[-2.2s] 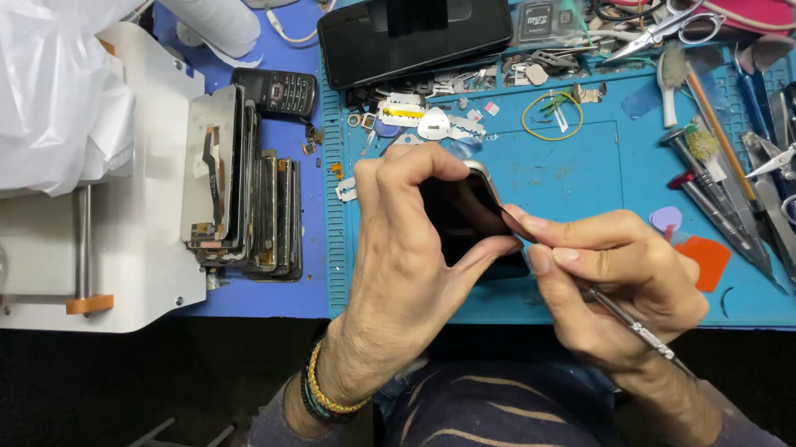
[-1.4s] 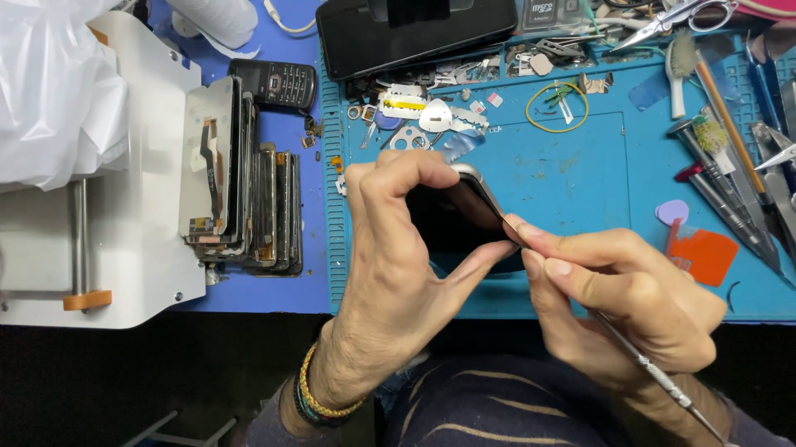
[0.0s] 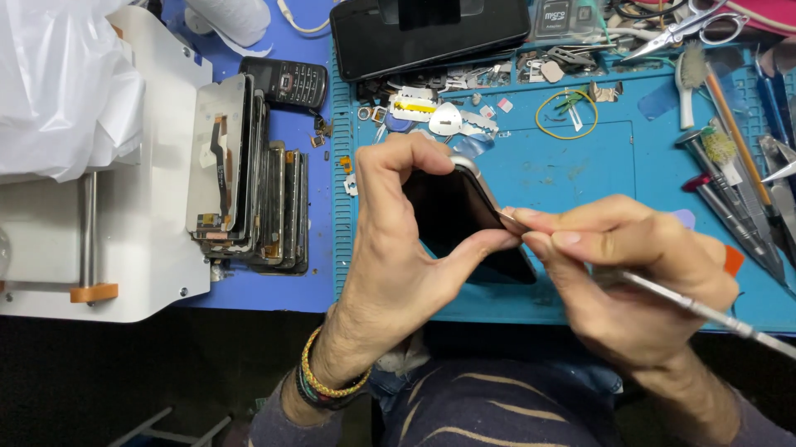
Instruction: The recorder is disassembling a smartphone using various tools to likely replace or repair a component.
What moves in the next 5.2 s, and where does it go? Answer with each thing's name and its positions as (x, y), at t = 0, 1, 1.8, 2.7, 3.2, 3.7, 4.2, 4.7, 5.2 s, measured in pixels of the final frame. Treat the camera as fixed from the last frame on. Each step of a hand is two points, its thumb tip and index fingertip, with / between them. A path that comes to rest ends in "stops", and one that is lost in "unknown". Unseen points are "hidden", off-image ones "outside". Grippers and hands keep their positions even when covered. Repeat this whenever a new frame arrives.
silver smartphone with black screen: (463, 220) (540, 194) (419, 226) (430, 234) (437, 239) (449, 240) (456, 236) (460, 231) (451, 229)
metal pry tool: (678, 299) (688, 325) (636, 289) (604, 333) (619, 343) (637, 290) (638, 248) (639, 304) (638, 302)
left hand: (511, 237)/(433, 168) (554, 223)/(546, 141) (431, 240)/(329, 192) (471, 247)/(379, 210) (480, 249)/(395, 215) (497, 250)/(413, 215) (505, 250)/(428, 197) (506, 241)/(432, 199) (491, 242)/(403, 197)
right hand: (533, 235)/(574, 242) (581, 238)/(627, 249) (558, 233)/(579, 250) (502, 267)/(517, 258) (502, 265)/(535, 262) (535, 240)/(536, 239) (544, 226)/(554, 225) (542, 250)/(565, 245) (548, 246)/(570, 240)

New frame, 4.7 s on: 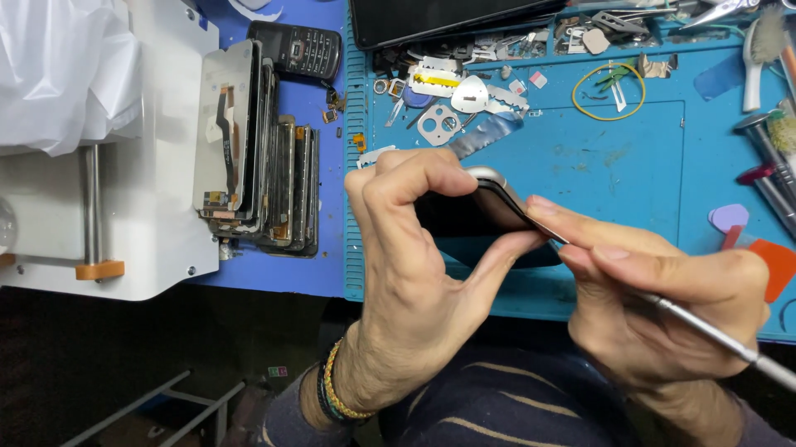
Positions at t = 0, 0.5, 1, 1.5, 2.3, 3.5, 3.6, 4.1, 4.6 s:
silver smartphone with black screen: (483, 222) (472, 218) (484, 214) (480, 213) (479, 218) (572, 231) (587, 229) (575, 246) (608, 258)
metal pry tool: (682, 314) (679, 309) (662, 343) (664, 340) (687, 311) outside outside outside outside
left hand: (533, 234)/(455, 186) (515, 233)/(421, 181) (529, 234)/(456, 171) (523, 235)/(448, 177) (523, 234)/(442, 184) (615, 286)/(484, 170) (604, 285)/(522, 165) (521, 281)/(575, 191) (536, 237)/(599, 210)
right hand: (573, 245)/(600, 241) (578, 240)/(606, 236) (555, 251)/(588, 248) (561, 231)/(606, 235) (562, 222)/(596, 228) (747, 239)/(780, 256) (768, 260)/(784, 276) (716, 240)/(723, 238) (734, 265)/(793, 277)

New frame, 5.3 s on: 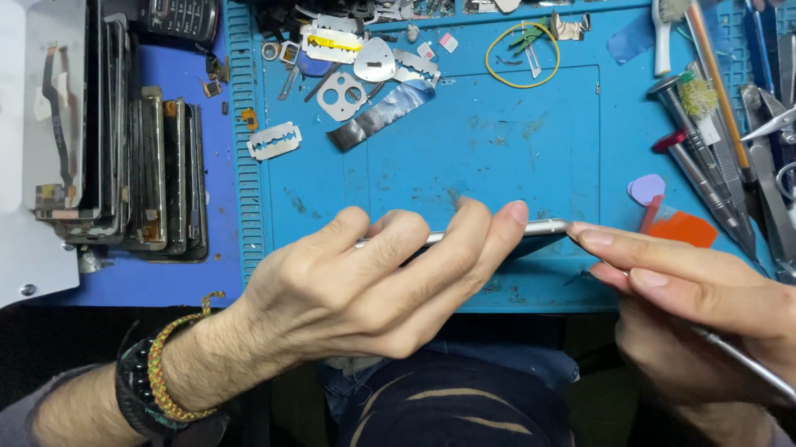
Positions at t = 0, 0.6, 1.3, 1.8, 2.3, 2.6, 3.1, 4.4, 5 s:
silver smartphone with black screen: (529, 240) (525, 236) (526, 243) (531, 244) (519, 244) (516, 245) (513, 250) (493, 261) (486, 265)
metal pry tool: (711, 338) (695, 362) (694, 398) (751, 301) (696, 399) (748, 372) (701, 394) (700, 374) (683, 387)
left hand: (456, 240)/(511, 197) (456, 248)/(501, 199) (460, 250)/(504, 207) (451, 243)/(505, 206) (448, 243)/(495, 200) (449, 239)/(497, 196) (448, 243)/(498, 196) (437, 237)/(490, 202) (438, 243)/(483, 202)
right hand: (618, 267)/(604, 248) (625, 303)/(599, 256) (629, 325)/(603, 293) (657, 258)/(615, 230) (610, 294)/(592, 272) (641, 263)/(588, 226) (608, 296)/(586, 276) (621, 288)/(588, 275) (594, 289)/(573, 269)

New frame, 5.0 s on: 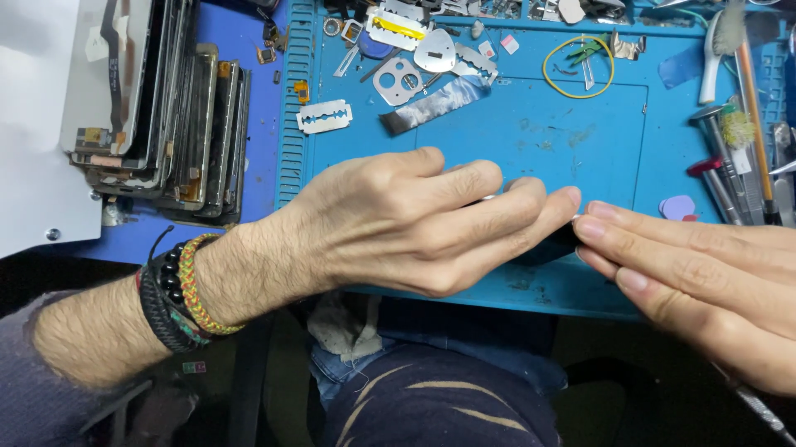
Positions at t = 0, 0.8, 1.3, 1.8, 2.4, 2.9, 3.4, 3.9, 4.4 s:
silver smartphone with black screen: (547, 247) (498, 217) (499, 213) (497, 213) (504, 214) (503, 215) (504, 215) (500, 214) (506, 222)
metal pry tool: (730, 381) (711, 349) (701, 342) (688, 340) (703, 334) (709, 319) (710, 320) (704, 334) (705, 343)
left hand: (496, 223)/(555, 184) (440, 202)/(476, 183) (441, 221)/(489, 170) (445, 230)/(489, 169) (442, 205)/(487, 169) (440, 192)/(481, 173) (440, 192)/(480, 173) (445, 211)/(488, 172) (445, 205)/(484, 185)
right hand: (640, 285)/(625, 262) (644, 254)/(622, 245) (615, 257)/(632, 239) (608, 251)/(622, 239) (636, 244)/(603, 228) (643, 244)/(607, 222) (633, 228)/(613, 227) (620, 247)/(618, 234) (636, 248)/(600, 236)

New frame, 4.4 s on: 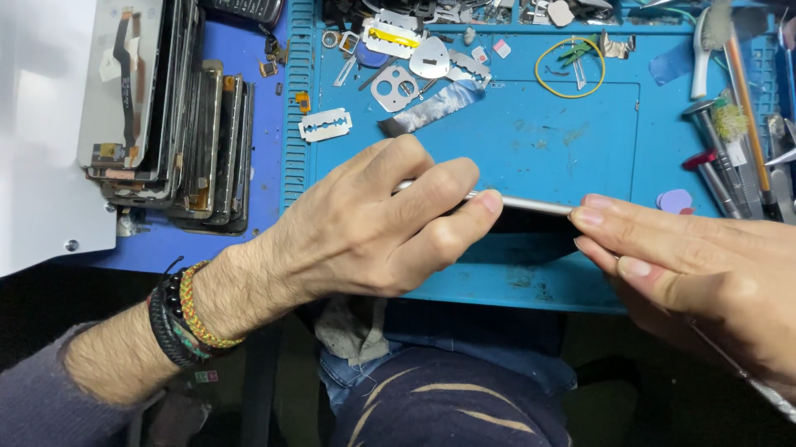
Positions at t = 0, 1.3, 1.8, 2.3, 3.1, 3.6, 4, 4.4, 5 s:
silver smartphone with black screen: (502, 228) (505, 222) (544, 147) (577, 180) (536, 195) (562, 177) (408, 134) (405, 203) (375, 211)
metal pry tool: (709, 344) (794, 290) outside outside outside (748, 97) (638, 199) (584, 246) (659, 193)
left hand: (444, 214)/(479, 195) (454, 231)/(489, 180) (509, 240)/(484, 96) (542, 262)/(530, 186) (510, 295)/(523, 146) (584, 254)/(551, 139) (310, 146)/(387, 49) (216, 182)/(378, 58) (204, 233)/(393, 149)
right hand: (637, 251)/(601, 240) (726, 238)/(723, 227) outside (686, 208)/(781, 100) (647, 180)/(677, 130) (683, 172)/(687, 79) (645, 231)/(669, 173) (600, 269)/(604, 236) (638, 246)/(655, 211)

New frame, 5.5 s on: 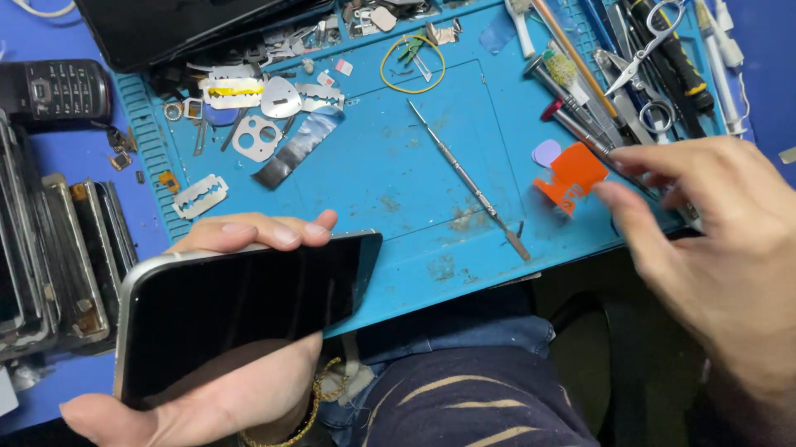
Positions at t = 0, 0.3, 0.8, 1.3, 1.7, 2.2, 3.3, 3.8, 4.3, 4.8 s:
silver smartphone with black screen: (246, 310) (246, 307) (244, 322) (226, 325) (222, 336) (229, 306) (196, 331) (199, 334) (183, 338) (199, 323)
orange plastic card: (572, 176) (577, 178) (562, 202) (420, 237) (436, 224) (433, 223) (332, 259) (327, 271) (344, 273) (347, 277)
left hand: (43, 413)/(244, 271) (64, 414)/(247, 273) outside/(246, 274) (18, 412)/(244, 245) (13, 415)/(246, 249) (40, 390)/(254, 257) (29, 415)/(255, 275) (31, 425)/(257, 279) (9, 434)/(244, 264) (31, 412)/(252, 254)
right hand: (619, 181)/(636, 138) (564, 218)/(583, 157) (548, 179)/(567, 151) (384, 245)/(370, 204) (402, 234)/(410, 217) (427, 196)/(398, 187) (293, 250)/(291, 240) (294, 258)/(291, 249) (317, 262)/(319, 255) (332, 248)/(318, 246)

